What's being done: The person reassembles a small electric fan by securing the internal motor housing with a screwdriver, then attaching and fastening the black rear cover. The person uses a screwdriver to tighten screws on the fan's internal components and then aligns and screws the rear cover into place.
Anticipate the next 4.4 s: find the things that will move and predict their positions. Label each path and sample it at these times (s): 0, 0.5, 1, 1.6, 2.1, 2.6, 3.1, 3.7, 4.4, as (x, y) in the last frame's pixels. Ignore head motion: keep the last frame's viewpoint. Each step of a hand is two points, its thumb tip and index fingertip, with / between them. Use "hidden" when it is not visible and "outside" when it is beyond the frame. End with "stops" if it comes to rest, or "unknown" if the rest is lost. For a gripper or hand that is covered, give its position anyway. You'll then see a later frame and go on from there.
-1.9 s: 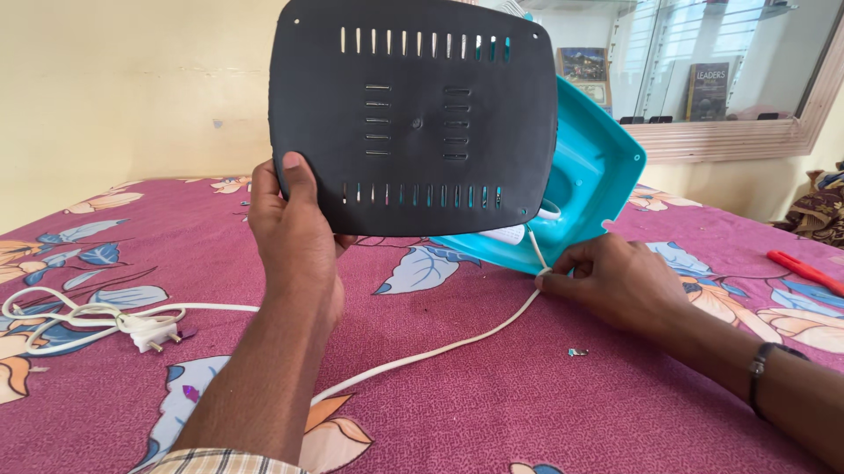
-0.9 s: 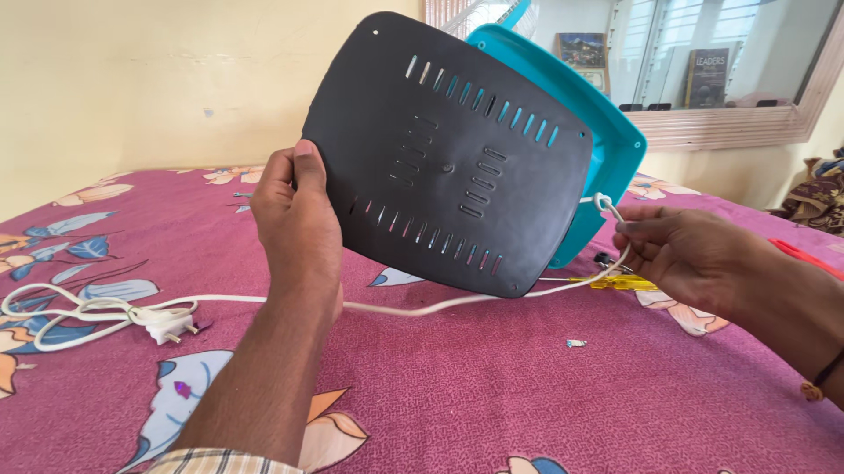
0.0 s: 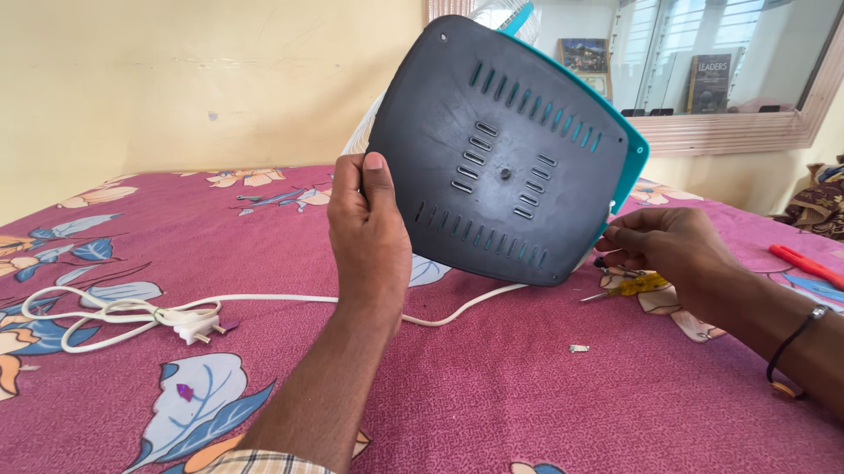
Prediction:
black vented plastic cover: (504, 169) (523, 170) (528, 173) (535, 171) (533, 168) (531, 166) (535, 148) (533, 115) (530, 131)
teal table fan with white grille: (630, 151) (630, 151) (630, 151) (399, 109) (398, 113) (393, 114) (387, 118) (389, 110) (359, 137)
white power cord with plug: (429, 323) (440, 316) (440, 316) (440, 316) (440, 316) (440, 316) (436, 327) (451, 328) (447, 334)
left hand: (374, 156)/(391, 180) (407, 165)/(420, 182) (408, 166)/(417, 170) (422, 188)/(402, 168) (418, 167)/(403, 153) (414, 166)/(391, 159) (420, 135)/(417, 149) (415, 82)/(411, 124) (410, 90)/(396, 87)
right hand: (616, 231)/(605, 240) (655, 190)/(625, 213) (629, 218)/(631, 221) (639, 219)/(633, 224) (634, 219)/(632, 225) (628, 217)/(620, 227) (624, 208)/(624, 212) (616, 188)/(586, 190) (621, 164)/(580, 175)

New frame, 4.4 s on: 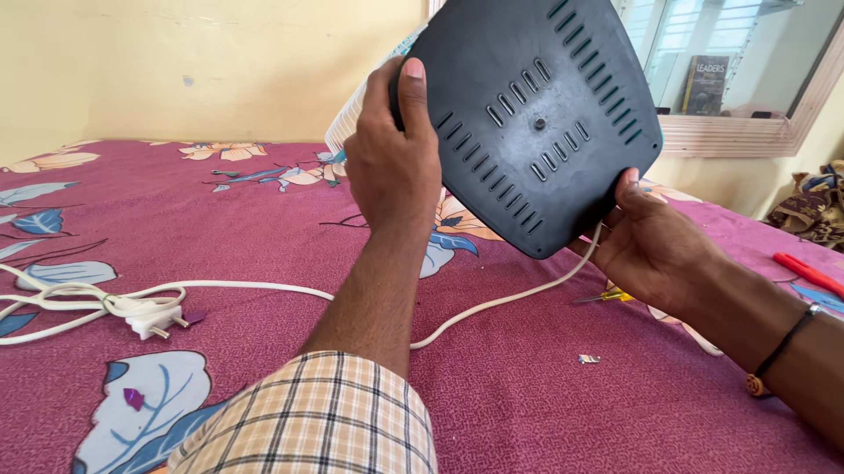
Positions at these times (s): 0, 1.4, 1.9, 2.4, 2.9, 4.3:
black vented plastic cover: (539, 122) (486, 146) (483, 149) (477, 140) (515, 159) (507, 153)
teal table fan with white grille: (353, 116) hidden hidden hidden (360, 75) (382, 32)
white power cord with plug: (438, 333) (439, 362) stops
left hand: (416, 63)/(400, 61) (385, 41)/(361, 107) (402, 73)/(389, 81) (413, 49)/(387, 57) (486, 49)/(447, 60) (464, 18)/(429, 46)
right hand: (631, 166)/(585, 174) (564, 239)/(563, 204) (560, 234)/(579, 203) (546, 241)/(555, 192) (574, 151)/(553, 125) (567, 153)/(567, 91)

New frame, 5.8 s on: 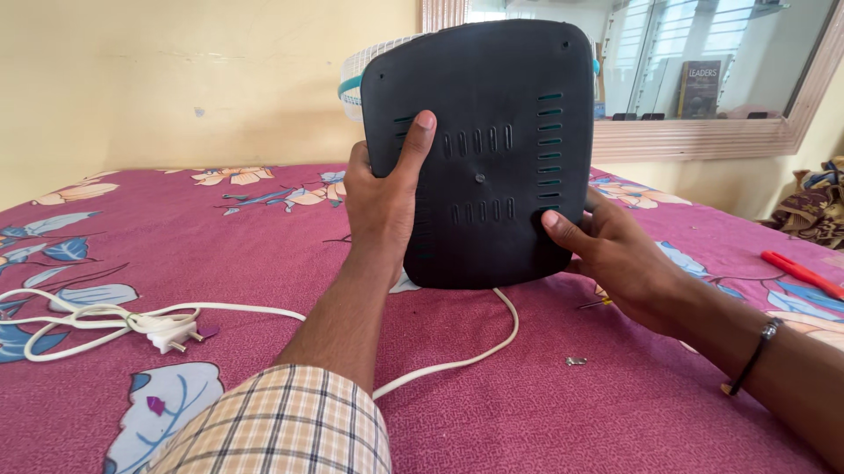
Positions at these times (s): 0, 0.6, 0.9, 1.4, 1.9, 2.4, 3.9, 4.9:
teal table fan with white grille: (353, 84) (355, 78) (359, 59) (348, 84) stops
yellow screwdriver: (601, 302) (601, 302) (601, 302) (601, 302) (601, 302) (674, 258) (709, 278) hidden
left hand: (428, 120)/(409, 146) (315, 109)/(331, 142) (359, 79)/(362, 101) (549, 173)/(540, 172) (586, 212)/(577, 196) (608, 227)/(600, 211) (619, 264)/(608, 222) (619, 265)/(614, 250)
right hand: (549, 212)/(533, 197) (552, 245)/(564, 181) (565, 222)/(581, 179) (681, 221)/(685, 200) (658, 262)/(654, 254) (666, 266)/(667, 260) (647, 282)/(662, 285) (665, 259)/(663, 258)

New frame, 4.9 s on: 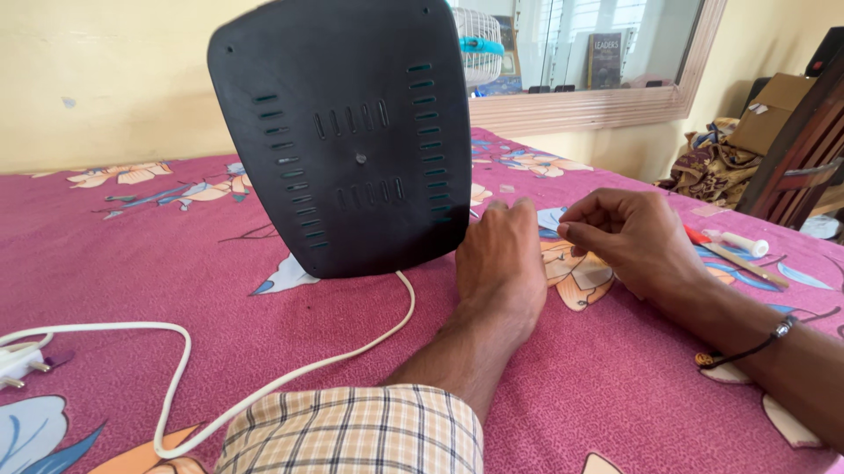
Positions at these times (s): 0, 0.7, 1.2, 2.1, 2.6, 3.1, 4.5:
small black rubber foot: hidden hidden hidden (315, 75) (320, 86) (341, 88) (346, 87)
small silver screw: (559, 232) (536, 171) (413, 81) (351, 27) (339, 80) (348, 94) (349, 89)
left hand: (524, 239)/(520, 225) (384, 84)/(371, 46) (320, 84)/(294, 56) (306, 80)/(303, 63) (316, 97)/(309, 77) (339, 101)/(333, 84) (342, 98)/(345, 78)
right hand: (569, 229)/(568, 228) (546, 179)/(544, 176) (415, 87)/(417, 76) (360, 26)/(362, 33) (352, 85)/(355, 84) (358, 97)/(359, 99) (362, 100)/(373, 81)

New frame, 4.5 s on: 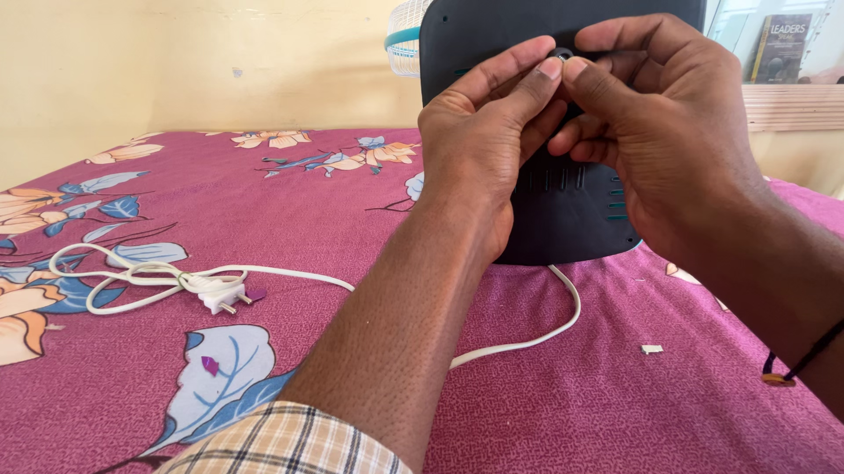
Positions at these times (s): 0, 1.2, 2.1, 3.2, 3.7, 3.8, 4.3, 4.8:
small black rubber foot: (562, 55) (569, 54) (599, 59) (610, 63) (612, 58) (615, 59) (618, 51) (646, 30)
left hand: (553, 68)/(550, 47) (558, 64)/(561, 43) (575, 57)/(572, 47) (596, 48)/(590, 74) (596, 43)/(596, 76) (598, 43)/(598, 80) (607, 35)/(612, 46) outside/(609, 9)
right hand: (583, 69)/(591, 50) (584, 60)/(570, 63) (609, 54)/(598, 54) (627, 68)/(617, 57) (622, 67)/(617, 66) (626, 65)/(616, 68) (630, 58)/(629, 54) (649, 44)/(651, 48)

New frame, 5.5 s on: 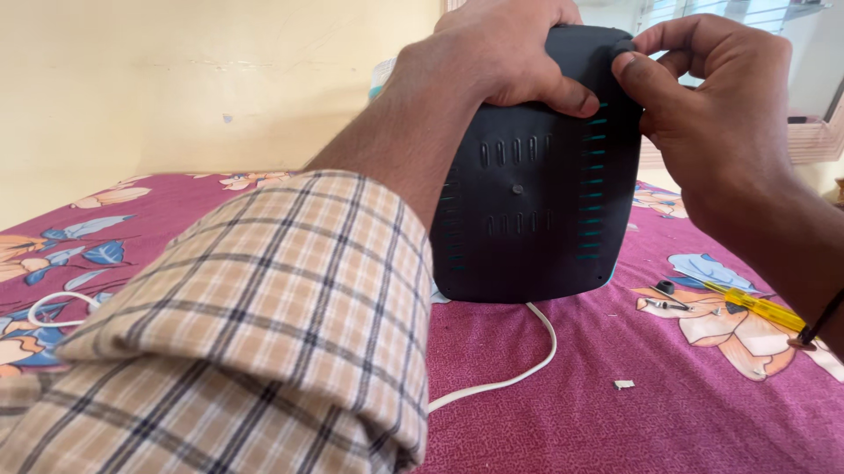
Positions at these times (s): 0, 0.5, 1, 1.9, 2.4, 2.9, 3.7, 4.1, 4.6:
black vented plastic cover: (518, 184) (516, 183) (518, 183) (521, 182) (529, 177) (541, 181) (530, 183) (522, 183) (522, 187)
teal table fan with white grille: (382, 79) (379, 83) (381, 83) (648, 79) (659, 78) (667, 78) (660, 74) (653, 73) (389, 95)
yellow screwdriver: (757, 307) (757, 307) (757, 307) (757, 307) (722, 286) (752, 264) (771, 133) (728, 79) (676, 152)
left hand: (591, 122)/(567, 50) (585, 118)/(560, 37) (593, 108)/(561, 36) (599, 79)/(560, 34) (597, 72)/(556, 35) (602, 81)/(558, 46) (603, 83)/(562, 41) (599, 83)/(560, 46) (599, 83)/(565, 31)
right hand: (620, 64)/(628, 58) (615, 66)/(630, 66) (613, 47)/(624, 51) (666, 169)/(670, 158) (720, 295)/(739, 271) (745, 277)/(750, 275) (731, 155)/(742, 143) (684, 92)/(717, 62) (645, 161)/(655, 125)

